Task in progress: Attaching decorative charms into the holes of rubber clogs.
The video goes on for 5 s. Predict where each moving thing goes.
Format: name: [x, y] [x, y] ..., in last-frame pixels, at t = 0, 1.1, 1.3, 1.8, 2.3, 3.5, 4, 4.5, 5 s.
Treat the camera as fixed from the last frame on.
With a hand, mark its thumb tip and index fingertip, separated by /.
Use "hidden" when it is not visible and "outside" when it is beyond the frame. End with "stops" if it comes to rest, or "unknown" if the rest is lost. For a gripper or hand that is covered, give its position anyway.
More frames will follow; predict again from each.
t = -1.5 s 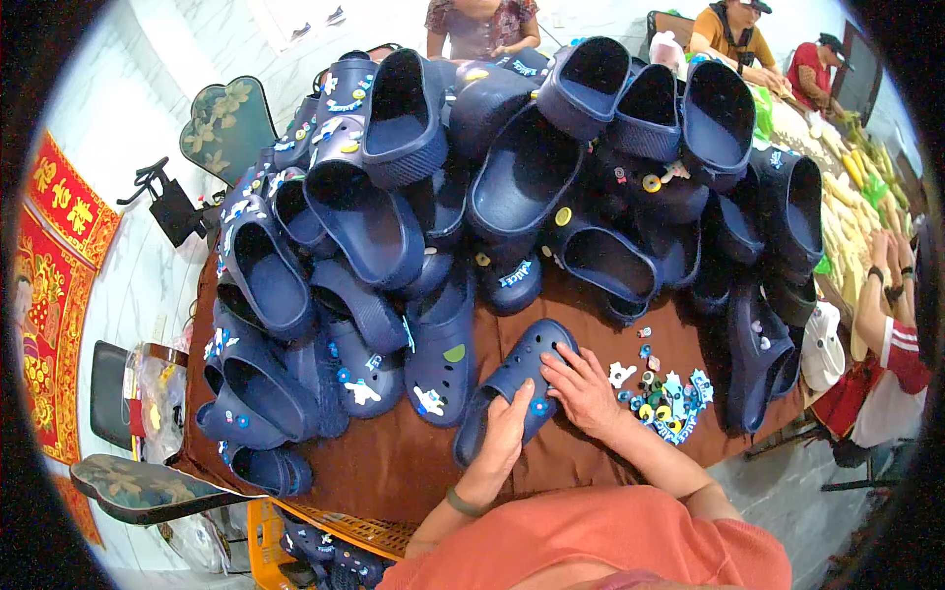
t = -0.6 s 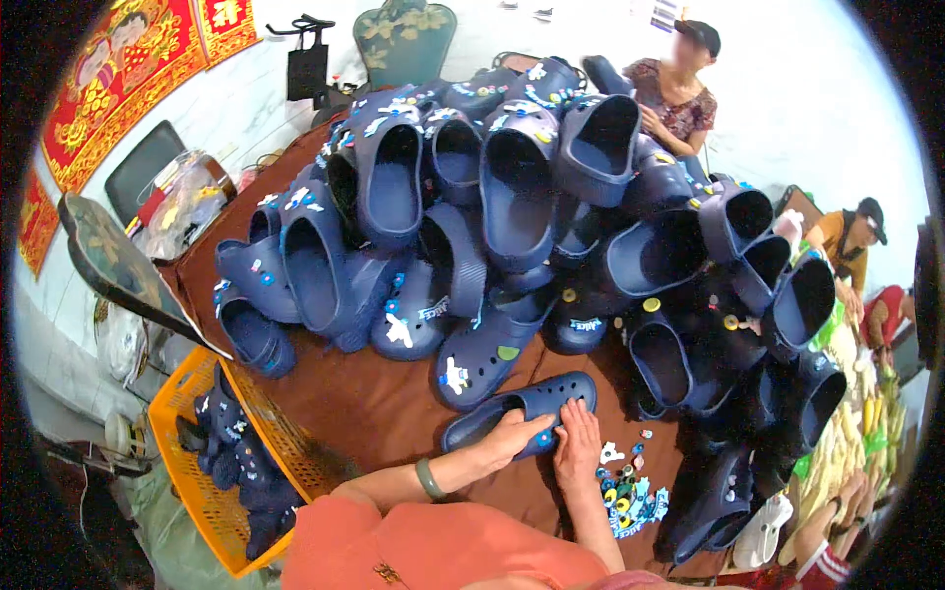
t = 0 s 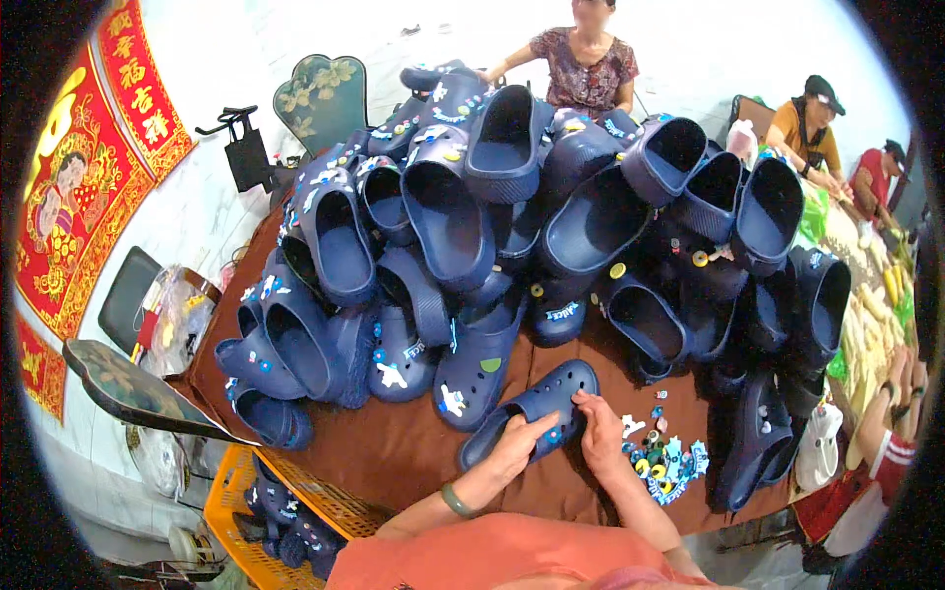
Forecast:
blue flower charm: [554, 437] [570, 437] [568, 457] hidden hidden hidden hidden hidden hidden
left hand: [556, 414]/[559, 406] [549, 408]/[556, 416] [546, 405]/[551, 410] [552, 418]/[554, 417] [475, 222]/[453, 153] [529, 122]/[457, 77] [491, 74]/[453, 61] [458, 114]/[443, 106] [459, 134]/[445, 132]
right hand: [585, 410]/[582, 406] [557, 435]/[566, 427] [554, 450]/[565, 448] [624, 414]/[626, 406] [612, 414]/[615, 407] [609, 419]/[612, 405] stops

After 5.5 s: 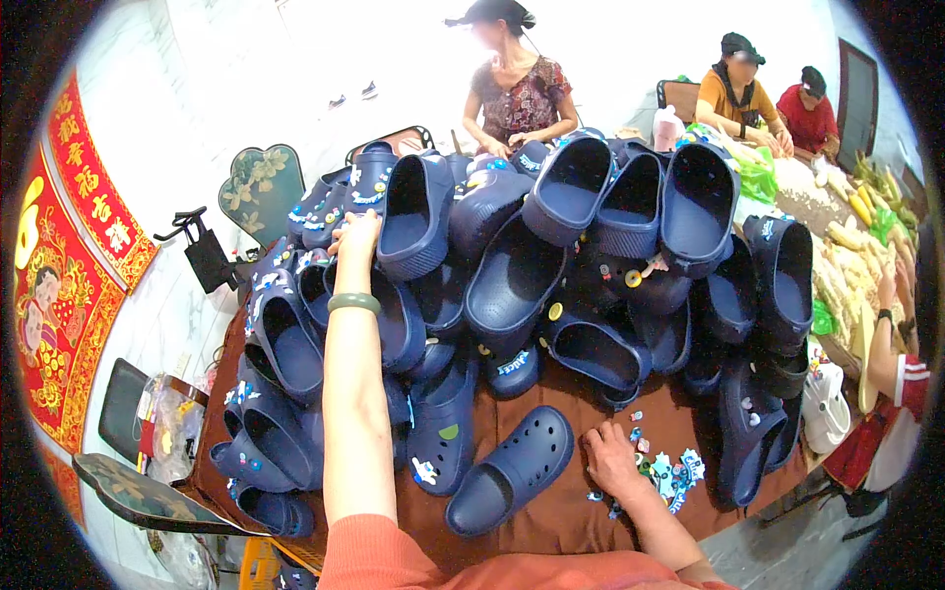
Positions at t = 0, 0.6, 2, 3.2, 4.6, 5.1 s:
navy rubber clog: [511, 471] [511, 471] [511, 471] [521, 466] [535, 483] [535, 483]
left hand: [378, 216]/[369, 215] [376, 214]/[367, 213] [459, 205]/[436, 126] [512, 503]/[522, 459] [396, 336]/[349, 269] [353, 186]/[347, 199]
right hand: [594, 456]/[590, 436] [593, 456]/[591, 437] [597, 453]/[592, 436] [590, 445]/[591, 431] [614, 422]/[611, 420] [618, 408]/[602, 421]

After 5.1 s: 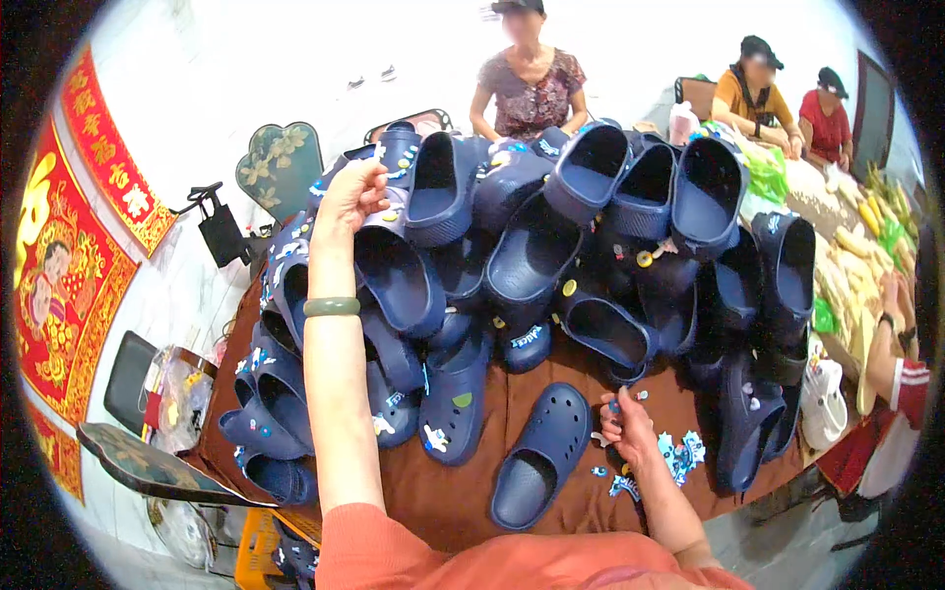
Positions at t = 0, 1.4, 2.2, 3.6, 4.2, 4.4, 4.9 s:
left hand: [381, 161]/[375, 172] [500, 428]/[504, 388] [98, 472]/[91, 441] [552, 512]/[548, 487] [262, 541]/[185, 420] [269, 585]/[145, 541] [520, 485]/[522, 480]

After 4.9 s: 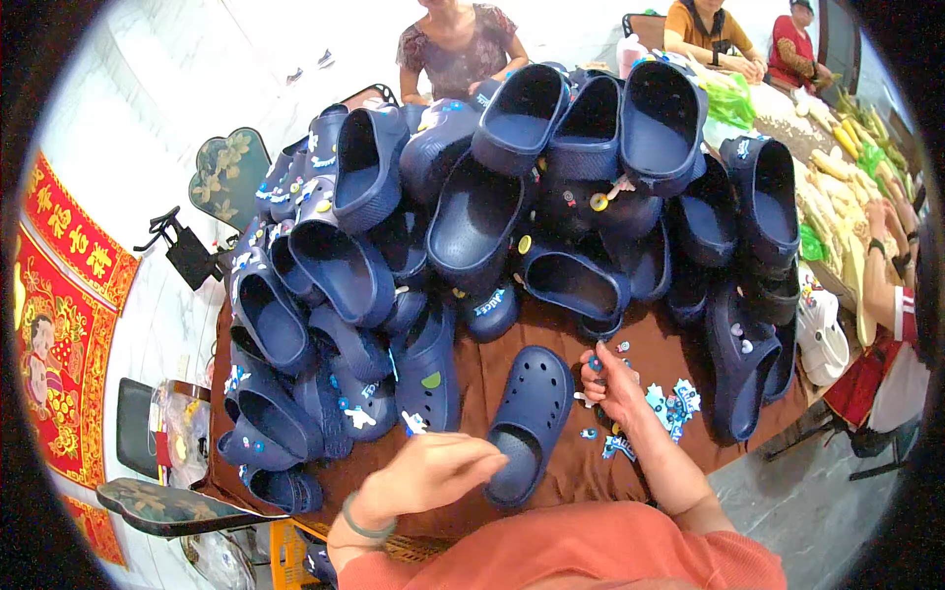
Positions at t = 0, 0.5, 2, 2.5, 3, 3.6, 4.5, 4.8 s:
navy rubber clog: [529, 423] [527, 416] [521, 431] [520, 434] [512, 432] stops
white bunny charm: [585, 400] [585, 400] [585, 400] [585, 400] [585, 400] [592, 377] [542, 397] [542, 397]
left hand: [498, 466]/[499, 460] [554, 470]/[530, 451] [532, 430]/[542, 414] [518, 447]/[523, 435] [494, 413]/[521, 404] [504, 415]/[529, 405] [518, 423]/[538, 412] [517, 422]/[536, 417]

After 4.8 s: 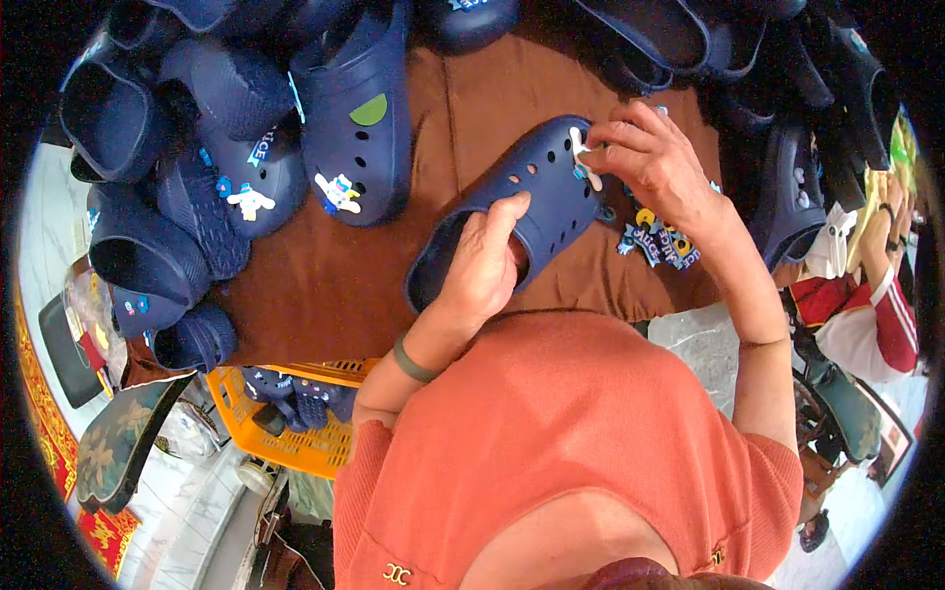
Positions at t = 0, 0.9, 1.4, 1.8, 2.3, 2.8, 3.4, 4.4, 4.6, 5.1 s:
navy rubber clog: [508, 214] [520, 214] [509, 196] [506, 203] [501, 195] [513, 193] stops
white bunny charm: [583, 158] [606, 173] [581, 133] stops
small pink and blue charm: [605, 214] [605, 214] [605, 214] [608, 216] [575, 191] [568, 182] [565, 183] [554, 279] stops
pale yellow round charm: hidden hidden hidden [660, 172] [660, 172] [660, 172] [660, 172] [657, 171] [660, 175] [554, 205]
left hand: [517, 188]/[541, 182] [532, 230]/[546, 190] [492, 201]/[509, 169] [495, 177]/[519, 166] [513, 220]/[526, 212] [536, 229]/[544, 204] [531, 211]/[551, 211] [523, 210]/[534, 209] [526, 218]/[536, 208] [529, 211]/[536, 211]
right hand: [617, 167]/[595, 156] [596, 179]/[574, 119] [622, 171]/[630, 141] [618, 225]/[616, 204] [573, 207]/[586, 189] [576, 209]/[578, 185] [587, 231]/[567, 193] [666, 175]/[663, 158] [663, 175]/[666, 156] [565, 220]/[567, 210]

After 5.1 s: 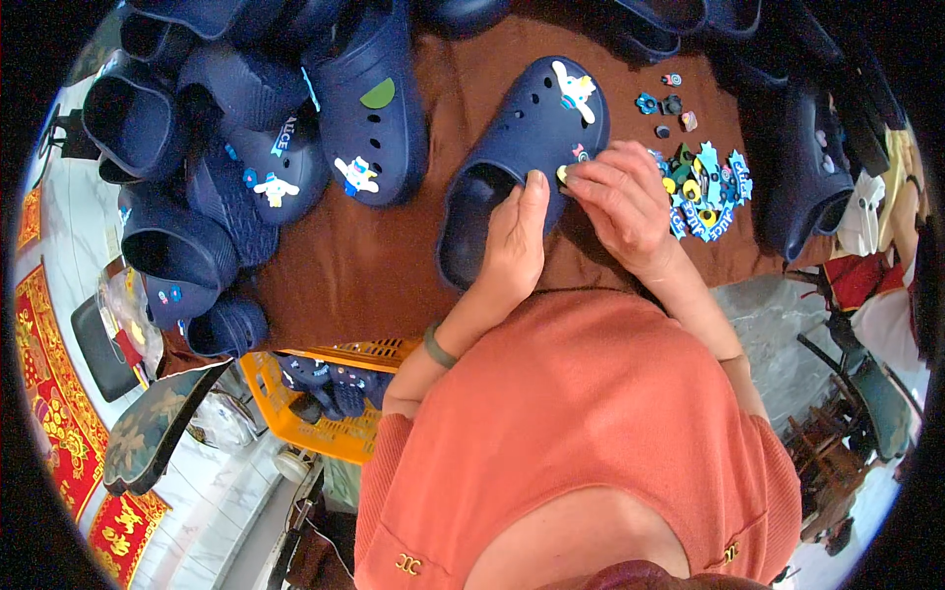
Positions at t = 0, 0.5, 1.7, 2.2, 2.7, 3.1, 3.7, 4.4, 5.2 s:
navy rubber clog: [523, 168] [521, 168] [513, 217] [510, 220] [509, 223] [507, 224] [509, 221] [508, 222] [510, 208]
blue flower charm: [647, 103] [647, 103] [642, 102] [639, 107] [594, 153] [574, 171] [568, 180] [571, 176] [549, 164]
pale yellow round charm: [563, 174] [561, 180] [538, 262] stops
left hand: [539, 183]/[551, 185] [542, 180]/[557, 191] [511, 198]/[521, 190] [525, 202]/[550, 188] [526, 205]/[550, 188] [527, 206]/[551, 191] [528, 218]/[542, 203] [528, 220]/[543, 204] [498, 196]/[514, 195]
right hand: [579, 191]/[578, 180] [589, 231]/[570, 192] [652, 115]/[648, 86] [654, 116]/[652, 91] [598, 164]/[594, 135] [605, 187]/[594, 168] [603, 222]/[589, 190] [589, 172]/[583, 141] [659, 156]/[661, 136]

